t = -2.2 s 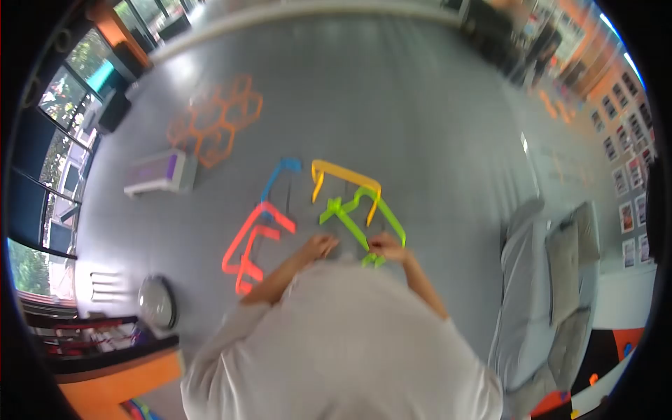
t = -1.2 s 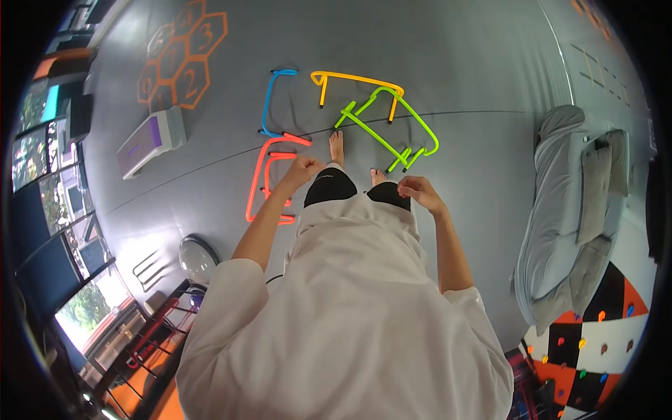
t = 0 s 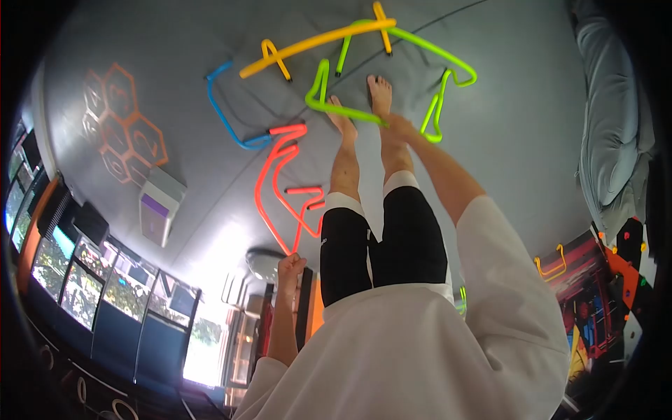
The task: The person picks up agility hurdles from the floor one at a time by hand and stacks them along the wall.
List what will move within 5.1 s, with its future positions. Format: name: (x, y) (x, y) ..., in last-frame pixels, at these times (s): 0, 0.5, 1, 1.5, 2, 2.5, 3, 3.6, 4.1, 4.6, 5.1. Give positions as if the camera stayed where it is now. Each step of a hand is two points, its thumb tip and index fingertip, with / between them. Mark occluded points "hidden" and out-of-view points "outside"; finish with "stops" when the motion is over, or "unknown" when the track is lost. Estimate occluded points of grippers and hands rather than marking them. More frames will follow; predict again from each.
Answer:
lime green agility hurdle: (355, 114) (426, 240) outside (438, 397) (425, 381) (456, 368) (452, 358) (457, 355) (456, 355) (445, 328) (448, 319)
left hand: (305, 258)/(297, 269) (312, 293)/(303, 296) outside (454, 404)/(456, 407) (451, 377)/(454, 377) (479, 361)/(481, 360) (470, 351)/(470, 349) (470, 346)/(470, 345) (464, 349)/(466, 347) (452, 325)/(452, 323) (454, 315)/(454, 314)
right hand: (381, 128)/(381, 117) (470, 275)/(470, 261) outside (421, 399)/(421, 396) (404, 385)/(398, 384) (440, 374)/(432, 370) (439, 362)/(432, 361) (447, 359)/(442, 358) (445, 354)/(444, 354) (434, 324)/(433, 324) (436, 318)/(435, 318)

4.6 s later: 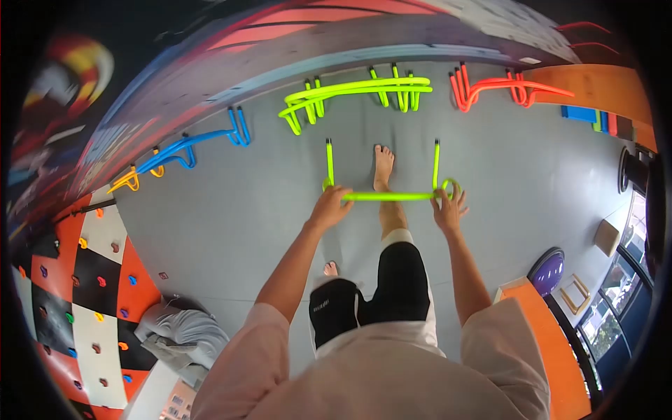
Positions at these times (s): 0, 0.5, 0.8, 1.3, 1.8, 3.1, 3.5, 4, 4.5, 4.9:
lime green agility hurdle: (388, 196) (368, 87) (368, 87) (368, 87) hidden hidden hidden hidden hidden hidden
left hand: (352, 201)/(351, 192) (342, 128)/(341, 117) (325, 160)/(328, 157) (340, 124)/(352, 125) (359, 349)/(372, 349) outside outside outside outside outside
right hand: (432, 201)/(436, 193) (421, 114)/(427, 99) (436, 164)/(441, 146) (482, 284)/(524, 272) (271, 399)/(279, 408) outside outside outside outside outside

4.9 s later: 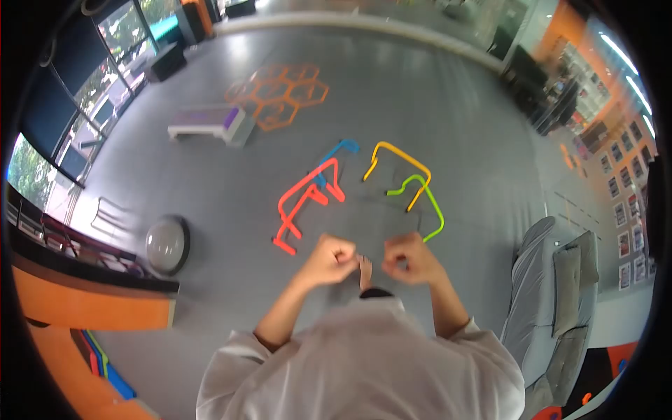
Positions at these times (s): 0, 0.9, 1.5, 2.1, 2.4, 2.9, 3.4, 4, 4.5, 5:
tall red-orange agility hurdle: (307, 180) (307, 180) (307, 180) (314, 181) (308, 167) (319, 126) (377, 168) (376, 245) outside outside
left hand: (354, 259)/(332, 259) (345, 156)/(344, 154) (326, 154)/(322, 155) (310, 179)/(307, 185) (303, 161)/(301, 166) (284, 124)/(283, 124) (340, 157)/(337, 158) (355, 282)/(353, 287) outside outside
right hand: (385, 267)/(400, 264) (332, 177)/(326, 177) (326, 161)/(326, 162) (333, 167)/(331, 166) (331, 154)/(334, 154) (352, 117)/(358, 118) (417, 170)/(422, 172) (403, 204)/(405, 201) outside outside

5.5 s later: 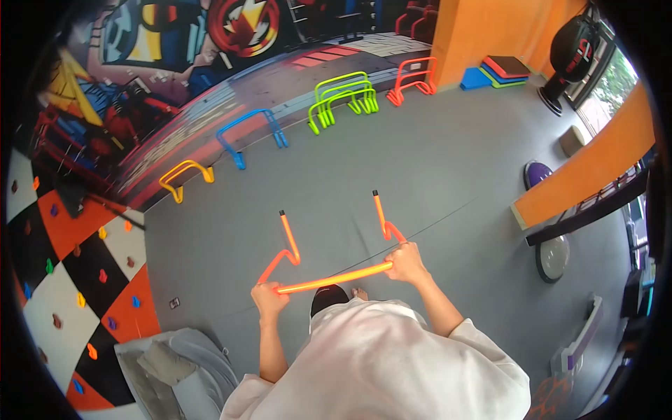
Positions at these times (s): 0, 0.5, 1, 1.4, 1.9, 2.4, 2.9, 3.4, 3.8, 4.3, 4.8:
tall red-orange agility hurdle: (335, 279) (352, 170) (391, 112) (409, 74) (415, 79) (418, 60) (418, 60) (418, 60) hidden hidden hidden
left hand: (282, 290)/(281, 289) (312, 155)/(307, 157) (363, 92)/(362, 93) (388, 64)/(385, 64) (399, 73)/(398, 73) (404, 63)/(399, 60) (420, 51)/(420, 53) (441, 55)/(440, 57) (457, 73)/(456, 76) (467, 109)/(466, 112) (514, 164)/(512, 166)
right hand: (388, 266)/(390, 265) (398, 173)/(399, 174) (423, 120)/(427, 123) (437, 74)/(440, 74) (431, 78)/(431, 78) (435, 60)/(434, 57) (455, 52)/(455, 53) (457, 55)/(457, 57) (429, 84)/(429, 86) (418, 119)/(419, 121) (460, 184)/(459, 186)

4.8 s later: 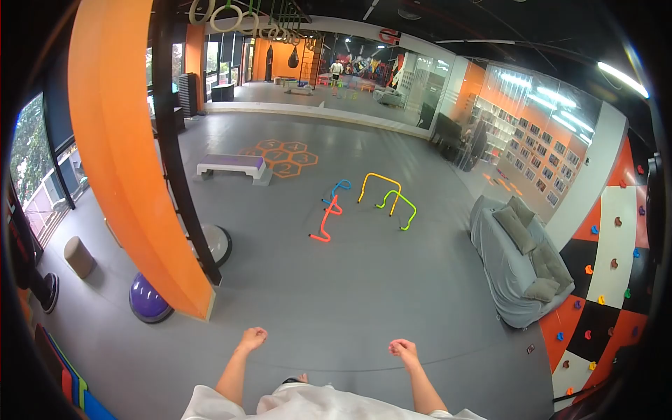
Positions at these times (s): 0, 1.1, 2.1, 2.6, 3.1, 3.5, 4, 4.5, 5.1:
yellow agility hurdle: (384, 177) (384, 177) (384, 177) (384, 177) (384, 177) (384, 177) (384, 181) (391, 160) (395, 126)
left hand: (265, 334)/(266, 335) (318, 222)/(318, 224) (357, 164)/(356, 166) (369, 159)/(368, 162) (371, 156)/(371, 159) (376, 164)/(374, 165) (374, 178)/(373, 180) (382, 155)/(381, 152) (386, 123)/(384, 122)
right hand: (394, 343)/(391, 344) (409, 212)/(407, 215) (401, 174)/(400, 175) (407, 166)/(406, 167) (401, 159)/(401, 160) (395, 170)/(395, 170) (393, 183)/(393, 185) (399, 165)/(400, 166) (403, 124)/(401, 125)

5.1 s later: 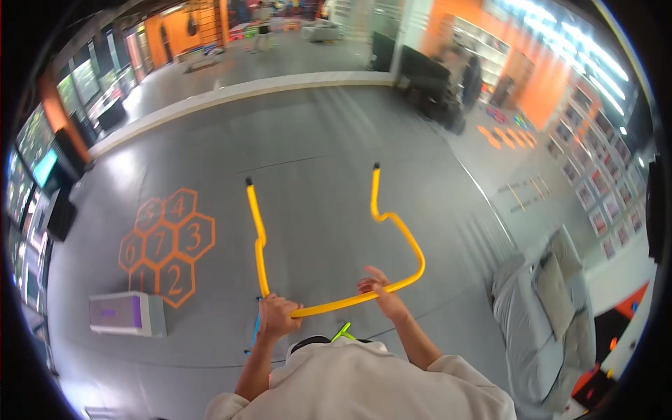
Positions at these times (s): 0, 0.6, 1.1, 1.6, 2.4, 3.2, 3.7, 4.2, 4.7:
yellow agility hurdle: (343, 303) (331, 388) outside hidden hidden hidden hidden hidden hidden
left hand: (302, 310)/(293, 315) (296, 367)/(286, 366) outside unknown
right hand: (377, 283)/(366, 277) (396, 396)/(407, 395) outside unknown

